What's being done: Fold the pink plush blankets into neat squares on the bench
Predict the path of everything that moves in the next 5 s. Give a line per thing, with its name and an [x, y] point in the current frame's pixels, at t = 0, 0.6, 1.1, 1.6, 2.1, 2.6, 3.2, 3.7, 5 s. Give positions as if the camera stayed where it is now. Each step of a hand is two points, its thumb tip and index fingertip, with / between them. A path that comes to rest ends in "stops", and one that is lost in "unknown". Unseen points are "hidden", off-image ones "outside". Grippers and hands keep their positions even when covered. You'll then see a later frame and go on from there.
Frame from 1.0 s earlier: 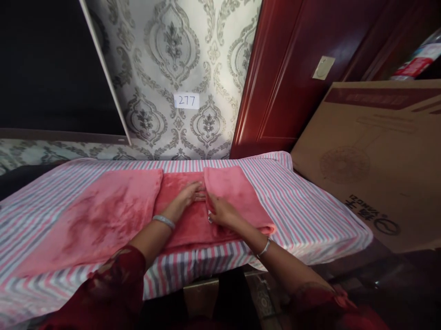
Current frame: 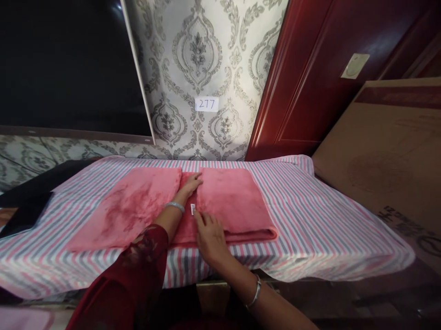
right hand: [202, 229]/[193, 211] [197, 229]/[188, 212] [194, 231]/[185, 215] [263, 232]/[258, 214] [269, 236]/[256, 219] [269, 237]/[256, 222] [244, 198]/[242, 188] [234, 201]/[234, 190] [234, 201]/[234, 190]

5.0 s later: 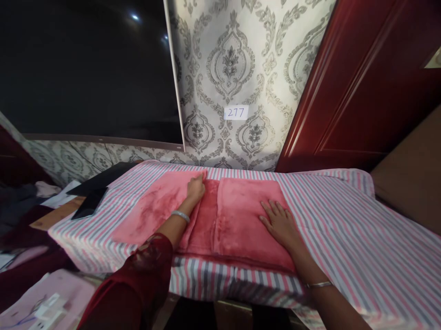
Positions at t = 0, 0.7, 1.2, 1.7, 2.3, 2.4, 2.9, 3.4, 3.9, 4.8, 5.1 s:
pink plush blanket: [205, 213] [207, 213] [208, 211] [209, 213] [208, 213] [208, 213] [208, 213] [208, 213] [208, 217] [213, 219] [238, 216]
left hand: [200, 187]/[202, 178] [215, 193]/[212, 185] [225, 213]/[220, 215] [223, 206]/[220, 204] [230, 223]/[229, 205] [232, 229]/[229, 213] [198, 211]/[201, 201] [166, 213]/[161, 201] [136, 215]/[131, 218] [135, 202]/[146, 199] [180, 197]/[183, 191]
right hand: [261, 216]/[261, 203] [261, 215]/[262, 203] [261, 215]/[263, 202] [247, 224]/[249, 208] [230, 239]/[234, 221] [230, 241]/[234, 222] [224, 219]/[227, 202] [212, 222]/[219, 205] [172, 244]/[177, 224] [157, 200]/[164, 179] [223, 187]/[224, 182]

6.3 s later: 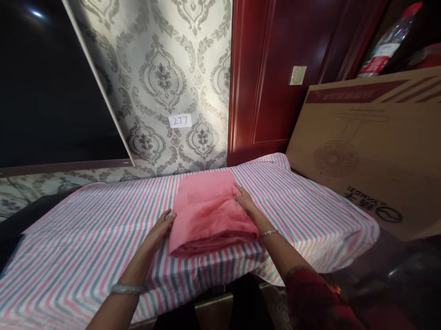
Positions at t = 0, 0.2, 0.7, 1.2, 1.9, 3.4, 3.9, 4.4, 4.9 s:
pink plush blanket: [209, 211] [211, 213] [213, 210] [214, 208] [207, 214] hidden [150, 240] [202, 209] [205, 210]
left hand: [176, 213]/[172, 211] [180, 213]/[177, 212] [186, 221]/[179, 213] [191, 229]/[177, 214] [166, 231]/[159, 217] unknown
right hand: [234, 197]/[232, 183] [234, 197]/[234, 183] [238, 197]/[243, 188] [242, 210]/[246, 194] [236, 219]/[235, 205] [214, 204]/[214, 209] [197, 206]/[196, 196] [235, 204]/[236, 203] [244, 217]/[245, 216]

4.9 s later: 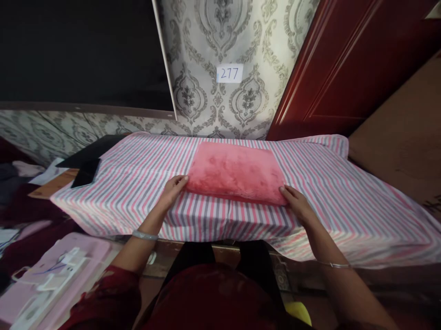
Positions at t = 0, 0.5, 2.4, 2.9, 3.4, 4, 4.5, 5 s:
pink plush blanket: [236, 172] [233, 171] [220, 171] [218, 172] [229, 175] stops

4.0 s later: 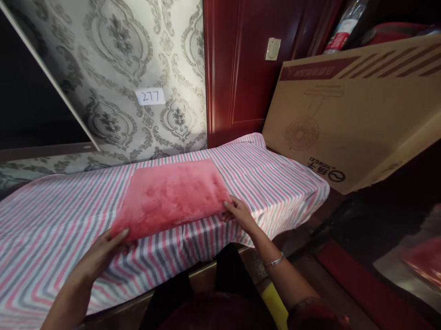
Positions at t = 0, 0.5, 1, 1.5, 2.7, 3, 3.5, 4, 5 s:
pink plush blanket: [173, 196] [173, 196] [174, 197] [173, 198] [181, 200] stops
left hand: [132, 231]/[131, 242] [133, 235]/[131, 245] [128, 237]/[125, 239] [122, 204]/[127, 211] [137, 171]/[135, 175] [172, 178]/[165, 168] [178, 190]/[170, 179] [179, 190]/[171, 178] [139, 192]/[137, 189]
right hand: [223, 202]/[223, 202] [220, 209]/[221, 208] [226, 206]/[228, 209] [220, 185]/[220, 191] [212, 163]/[213, 163] [181, 176]/[183, 167] [183, 184]/[184, 174] [185, 184]/[185, 174] [208, 175]/[212, 167]

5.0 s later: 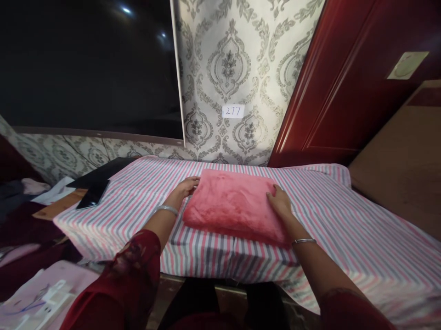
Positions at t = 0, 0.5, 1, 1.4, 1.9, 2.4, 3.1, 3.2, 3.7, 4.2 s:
left hand: [205, 185]/[204, 182] [200, 184]/[199, 188] [207, 179]/[205, 179] [204, 179]/[205, 180] [207, 199]/[205, 192] [202, 209]/[202, 204] [199, 210]/[197, 203] [199, 211]/[197, 205] [195, 209]/[192, 203] [197, 213]/[195, 207]
right hand: [268, 192]/[274, 185] [270, 194]/[275, 190] [263, 182]/[267, 176] [255, 187]/[259, 182] [256, 186]/[260, 181] [257, 186]/[260, 182] [294, 225]/[292, 233] [288, 229]/[290, 230] [294, 233]/[295, 232] [287, 232]/[291, 231]

